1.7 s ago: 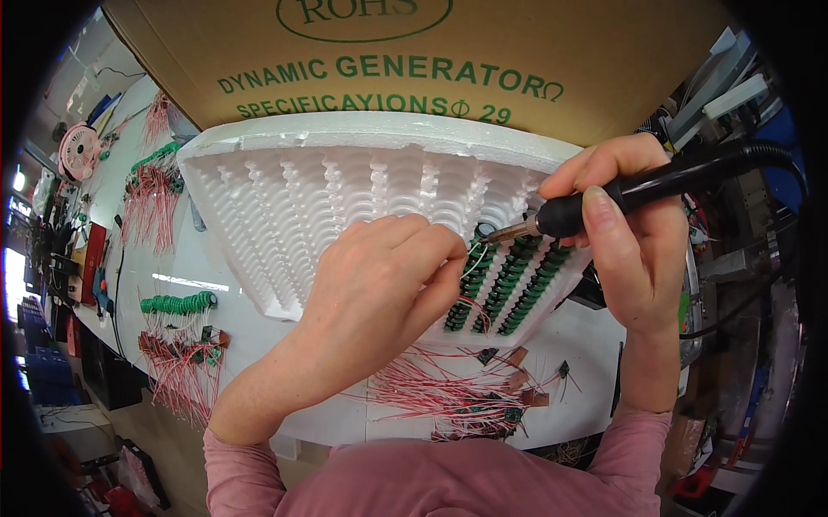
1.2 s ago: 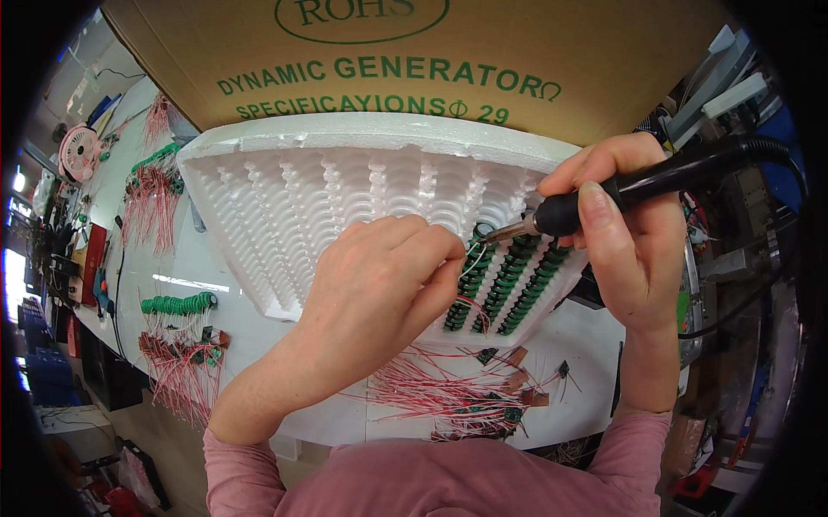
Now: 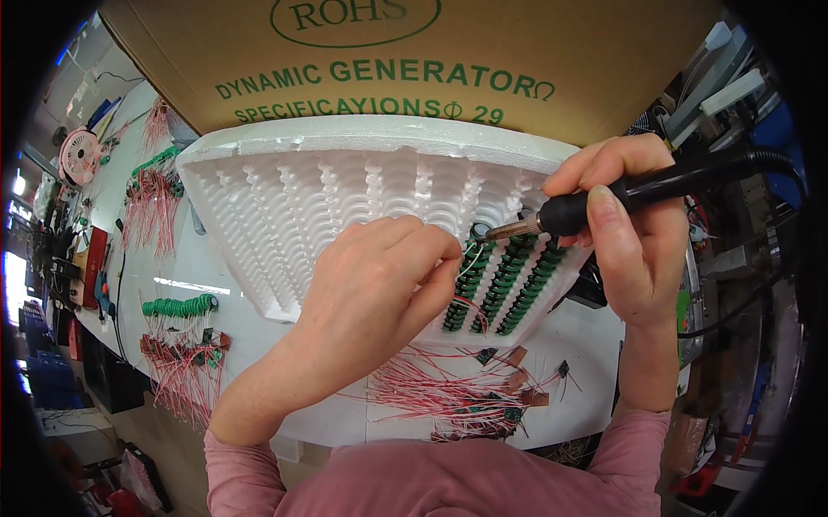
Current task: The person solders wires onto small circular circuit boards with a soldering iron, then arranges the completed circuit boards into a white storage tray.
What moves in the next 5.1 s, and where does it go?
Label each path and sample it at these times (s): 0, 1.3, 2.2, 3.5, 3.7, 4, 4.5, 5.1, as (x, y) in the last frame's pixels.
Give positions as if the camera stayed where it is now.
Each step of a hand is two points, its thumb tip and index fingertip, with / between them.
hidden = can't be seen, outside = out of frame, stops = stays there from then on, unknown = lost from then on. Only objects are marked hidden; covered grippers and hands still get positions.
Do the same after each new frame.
black soldering iron: (631, 193) (644, 433) (605, 437) (606, 398) (605, 403) (604, 404) (621, 413) (613, 454)
round green speaker: (479, 233) (498, 369) (444, 369) (223, 341) (239, 320) (204, 311) stops
small circuit board with red and white wires: (462, 275) (473, 414) (424, 420) (218, 399) (230, 392) (215, 381) (205, 376) hidden
left hand: (440, 267)/(440, 259) (465, 418)/(476, 400) (420, 427)/(429, 409) (211, 380)/(213, 373) (213, 361)/(212, 353) (195, 347)/(188, 342) (208, 386)/(191, 363) (476, 387)/(473, 381)
right hand: (598, 191)/(596, 174) (674, 438)/(670, 414) (634, 440)/(632, 420) (636, 404)/(630, 383) (635, 408)/(630, 390) (636, 408)/(629, 389) (651, 424)/(646, 404) (632, 475)/(628, 454)

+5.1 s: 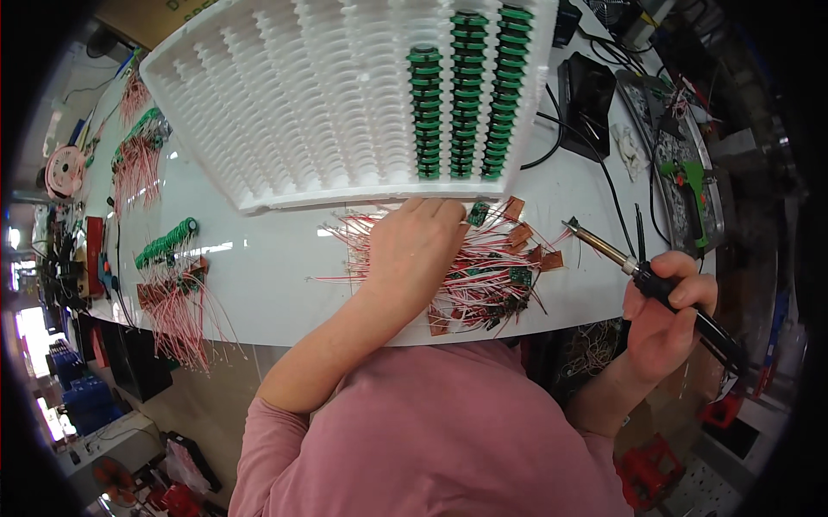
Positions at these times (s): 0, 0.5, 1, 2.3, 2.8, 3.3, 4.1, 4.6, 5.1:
black soldering iron: (657, 287) (639, 253) (584, 246) (587, 263) (609, 268) (624, 270) (621, 285) (787, 295) (596, 277)
small circuit board with red and white wires: (476, 215) (475, 238) (530, 257) (537, 241) (511, 261) (533, 258) (541, 281) (524, 272) (532, 282)
left hand: (460, 226)/(454, 218) (439, 255)/(435, 247) (517, 266)/(521, 241) (502, 264)/(509, 242) (523, 279)/(527, 252) (512, 265)/(516, 246) (517, 297)/(531, 277) (500, 305)/(498, 291) (505, 313)/(506, 299)
right hand: (692, 316)/(677, 289) (602, 297)/(617, 254) (546, 254)/(564, 233) (555, 267)/(566, 247) (575, 282)/(590, 265) (583, 271)/(603, 259) (584, 278)/(600, 270) (776, 336)/(776, 314) (542, 301)/(566, 260)

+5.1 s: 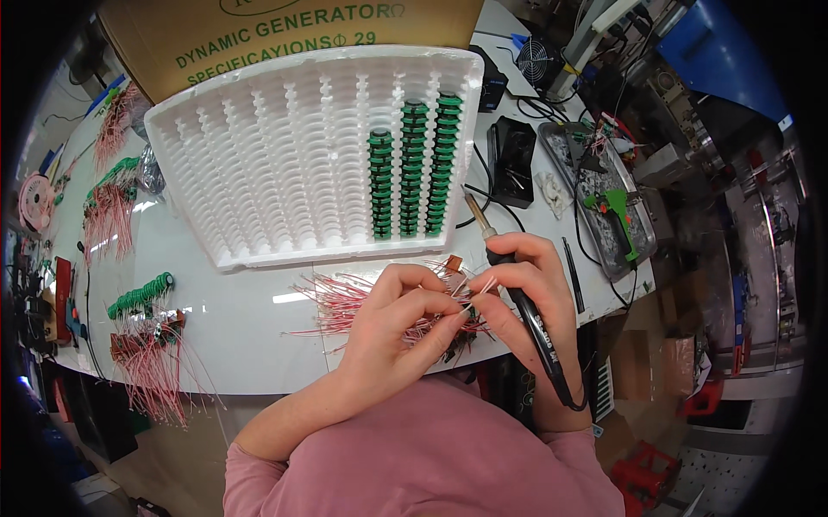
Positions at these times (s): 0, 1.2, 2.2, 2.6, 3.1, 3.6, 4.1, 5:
black soldering iron: (511, 282) (522, 227) (594, 134) (595, 131) (534, 87) (456, 77) (460, 80) (470, 77)
small circuit board with red and white wires: (468, 295) (475, 270) (373, 203) (375, 202) (353, 187) (376, 181) (372, 181) (382, 180)
left hand: (454, 321)/(453, 310) (470, 248)/(477, 245) (377, 160)/(383, 167) (373, 155)/(380, 164) (348, 145)/(354, 149) (364, 141)/(370, 145) (366, 141)/(369, 145) (372, 139)/(378, 143)
right hand: (478, 306)/(487, 274) (484, 238)/(497, 225) (637, 129)/(609, 131) (634, 125)/(610, 120) (554, 82)/(547, 87) (470, 59)/(475, 69) (451, 76)/(460, 73) (440, 87)/(450, 73)

